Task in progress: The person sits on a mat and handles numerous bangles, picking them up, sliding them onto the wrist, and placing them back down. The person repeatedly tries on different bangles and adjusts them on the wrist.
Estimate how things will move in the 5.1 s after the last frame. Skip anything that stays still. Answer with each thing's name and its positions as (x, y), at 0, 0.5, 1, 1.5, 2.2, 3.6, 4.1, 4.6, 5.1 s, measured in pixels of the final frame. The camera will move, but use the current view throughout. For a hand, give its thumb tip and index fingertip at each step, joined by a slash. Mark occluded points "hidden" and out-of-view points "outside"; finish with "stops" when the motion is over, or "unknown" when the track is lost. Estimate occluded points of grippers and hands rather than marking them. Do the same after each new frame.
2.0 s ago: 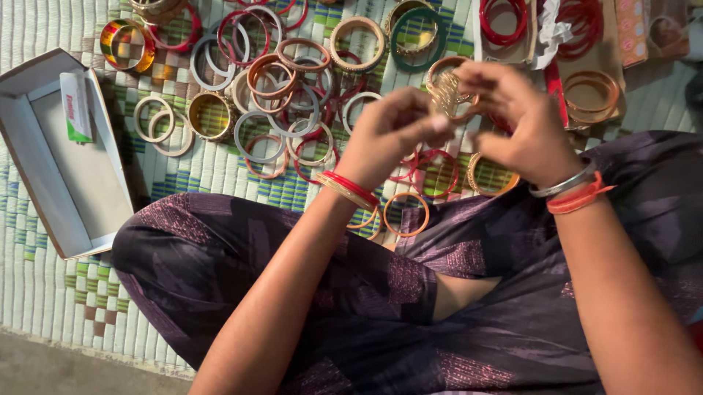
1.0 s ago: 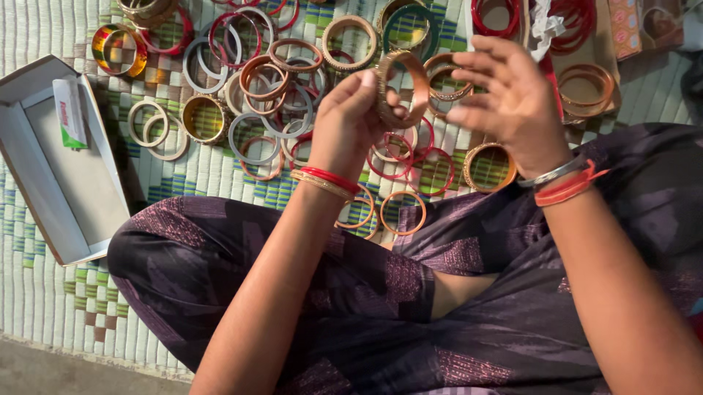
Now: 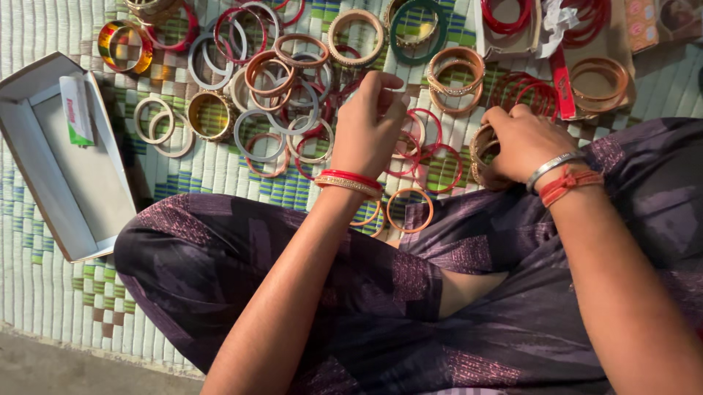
ornate patterned gold bangle: (456, 71) (456, 71) (459, 82) (460, 78) (466, 78) stops
slim peach-gold bangle: (455, 92) (455, 92) (455, 90) (457, 85) (455, 92) (469, 105) stops
thin red bangle: hidden hidden hidden hidden hidden (378, 235) (388, 227) (423, 179) (449, 156)
left hand: (402, 99)/(395, 86) (403, 100)/(400, 87) (405, 101)/(400, 87) (404, 101)/(400, 85) (405, 104)/(401, 88) (417, 214)/(438, 192) (418, 189)/(438, 166) (413, 139)/(437, 110) (405, 133)/(428, 100)
right hand: (490, 168)/(489, 121) (482, 113)/(487, 74) (472, 107)/(478, 98) (467, 108)/(474, 96) (465, 105)/(475, 95) (386, 264)/(351, 219) (398, 259)/(361, 209) (407, 228)/(385, 148) (420, 180)/(411, 117)

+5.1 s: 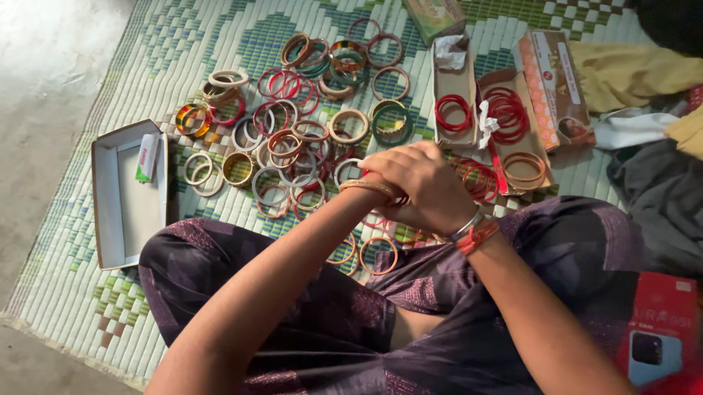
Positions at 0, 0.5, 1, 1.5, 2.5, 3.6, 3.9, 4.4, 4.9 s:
thin red bangle: (393, 194) (402, 202) (407, 206) (402, 205) (425, 207) (441, 189) (442, 191) (438, 185) (390, 162)
left hand: (392, 204)/(411, 184) (366, 219)/(359, 184) (385, 242)/(369, 183) (386, 238)/(373, 182) (418, 232)/(433, 207) (449, 238)/(464, 227) (448, 237)/(459, 228) (449, 230)/(460, 224) (397, 192)/(418, 189)
right hand: (377, 211)/(368, 165) (395, 241)/(374, 181) (405, 247)/(378, 185) (396, 246)/(376, 183) (425, 243)/(395, 189) (437, 226)/(409, 170) (429, 231)/(419, 170) (426, 223)/(422, 164) (387, 197)/(372, 141)

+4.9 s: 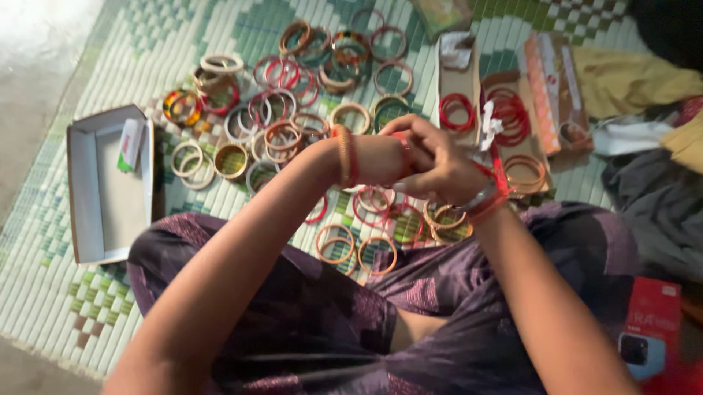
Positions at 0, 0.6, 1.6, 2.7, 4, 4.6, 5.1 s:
thin red bangle: (404, 156) (306, 119) hidden hidden hidden hidden hidden
thin red bangle: hidden hidden hidden (250, 174) (246, 156) (294, 150) (310, 141)
left hand: (401, 188)/(422, 186) (267, 126)/(288, 124) (292, 104)/(267, 94) (335, 174)/(343, 145) (267, 80)/(284, 63) (351, 124)/(358, 111) (350, 125)/(365, 112)
right hand: (400, 190)/(385, 134) (295, 142)/(289, 119) (333, 223)/(336, 190) (268, 198)/(227, 161) (256, 163)/(262, 163) (308, 143)/(309, 141) (326, 143)/(325, 136)

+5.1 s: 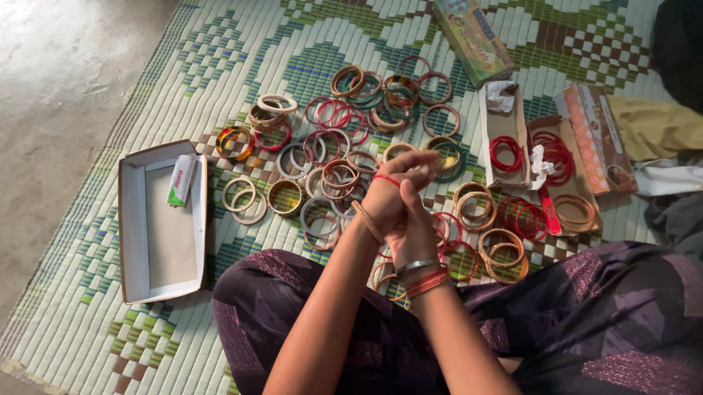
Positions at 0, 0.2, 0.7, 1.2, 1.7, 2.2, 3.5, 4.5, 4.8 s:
thin red bangle: (387, 181) (376, 184) (387, 174) (394, 171) (468, 178) hidden hidden hidden hidden
thin studded gold bangle: hidden hidden hidden hidden hidden hidden (370, 213) (455, 168) (566, 180)
left hand: (426, 167)/(436, 155) (413, 155)/(423, 142) (420, 166)/(431, 155) (428, 155)/(438, 147) (413, 170)/(420, 161) (401, 167)/(406, 160) (397, 172)/(397, 163) (428, 197)/(436, 189) (436, 195)/(436, 183)
right hand: (414, 185)/(395, 176) (403, 191)/(373, 182) (410, 176)/(388, 167) (429, 174)/(387, 172) (447, 180)/(473, 176) (404, 217)/(434, 194) (401, 207)/(381, 215) (469, 170)/(467, 176) (549, 196)/(563, 157)

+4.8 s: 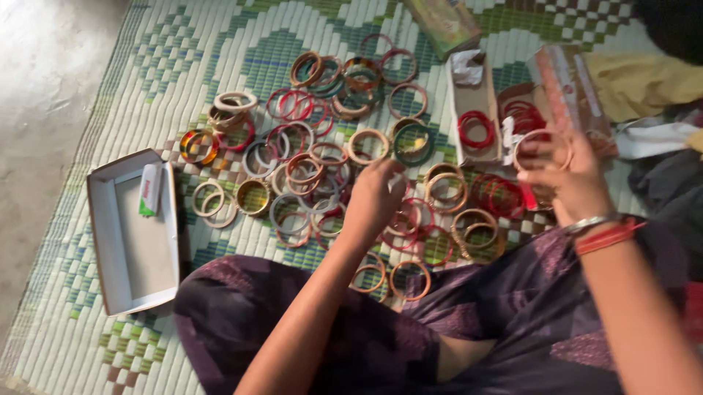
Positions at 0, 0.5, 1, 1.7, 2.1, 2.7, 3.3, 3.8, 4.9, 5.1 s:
ornate patterned gold bangle: (444, 183) (435, 185) (451, 176) (475, 181) (436, 132) (442, 174) (468, 178) (488, 174) (444, 180) (357, 183)
thin studded gold bangle: (543, 154) (507, 162) (475, 168) (486, 182) (554, 143) (543, 151) (486, 175) (485, 178) (502, 156) (453, 189)
left hand: (402, 183)/(401, 170) (438, 206)/(427, 190) (436, 157)/(459, 168) (463, 159)/(485, 173) (432, 138)/(441, 134) (441, 188)/(439, 189) (438, 163)/(466, 164) (476, 181)/(496, 167) (460, 173)/(474, 170) (360, 190)/(365, 188)
right hand: (525, 172)/(540, 128) (492, 182)/(500, 150) (473, 181)/(471, 163) (464, 221)/(482, 145) (523, 162)/(556, 114) (514, 170)/(536, 132) (471, 207)/(476, 155) (490, 206)/(469, 156) (484, 161)/(488, 150) (432, 201)/(447, 183)

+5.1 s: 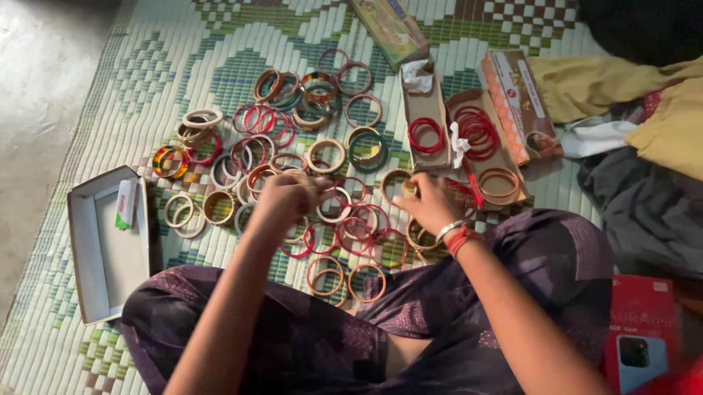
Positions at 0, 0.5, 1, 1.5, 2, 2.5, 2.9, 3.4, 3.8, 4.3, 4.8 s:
ornate patterned gold bangle: (304, 187) (282, 173) (314, 182) (350, 188) (360, 192) (362, 217) (353, 221) (286, 188) (269, 191) (244, 203) (250, 205)
left hand: (312, 192)/(319, 190) (276, 176)/(291, 165) (310, 171)/(331, 182) (360, 220)/(362, 211) (372, 216)/(370, 210) (382, 221)/(388, 208) (374, 231)/(385, 227) (284, 167)/(311, 126) (267, 170)/(296, 122) (293, 159)/(304, 143) (307, 163)/(301, 151)
right hand: (396, 201)/(412, 182) (403, 202)/(426, 174) (373, 207)/(393, 172) (360, 219)/(368, 167) (369, 211)/(362, 168) (352, 240)/(341, 189) (342, 262)/(324, 191) (306, 189)/(315, 163) (282, 201)/(293, 173) (252, 206)/(262, 180) (258, 197)/(254, 191)

